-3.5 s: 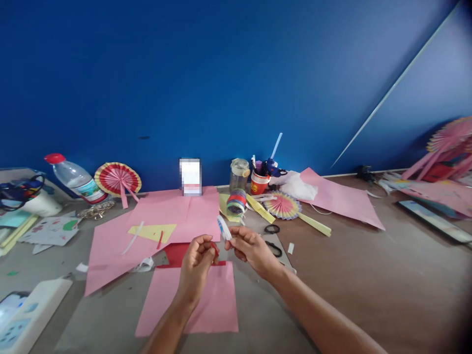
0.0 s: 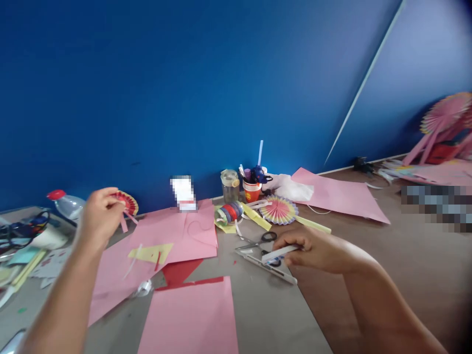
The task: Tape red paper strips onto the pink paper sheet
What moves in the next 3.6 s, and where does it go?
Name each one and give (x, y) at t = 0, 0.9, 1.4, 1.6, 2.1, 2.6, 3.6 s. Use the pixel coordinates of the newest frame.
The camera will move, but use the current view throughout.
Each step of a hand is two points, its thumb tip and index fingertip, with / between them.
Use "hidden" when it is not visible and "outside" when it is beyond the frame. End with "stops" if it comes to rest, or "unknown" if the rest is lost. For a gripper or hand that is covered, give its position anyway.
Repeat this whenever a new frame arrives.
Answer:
white double-sided tape roll: (279, 255) (200, 257) (203, 255) (203, 255) (202, 255) (200, 255) (205, 253)
right hand: (283, 260)/(272, 256) (208, 269)/(203, 273) (207, 273)/(202, 276) (207, 272)/(201, 276) (207, 272)/(200, 275) stops

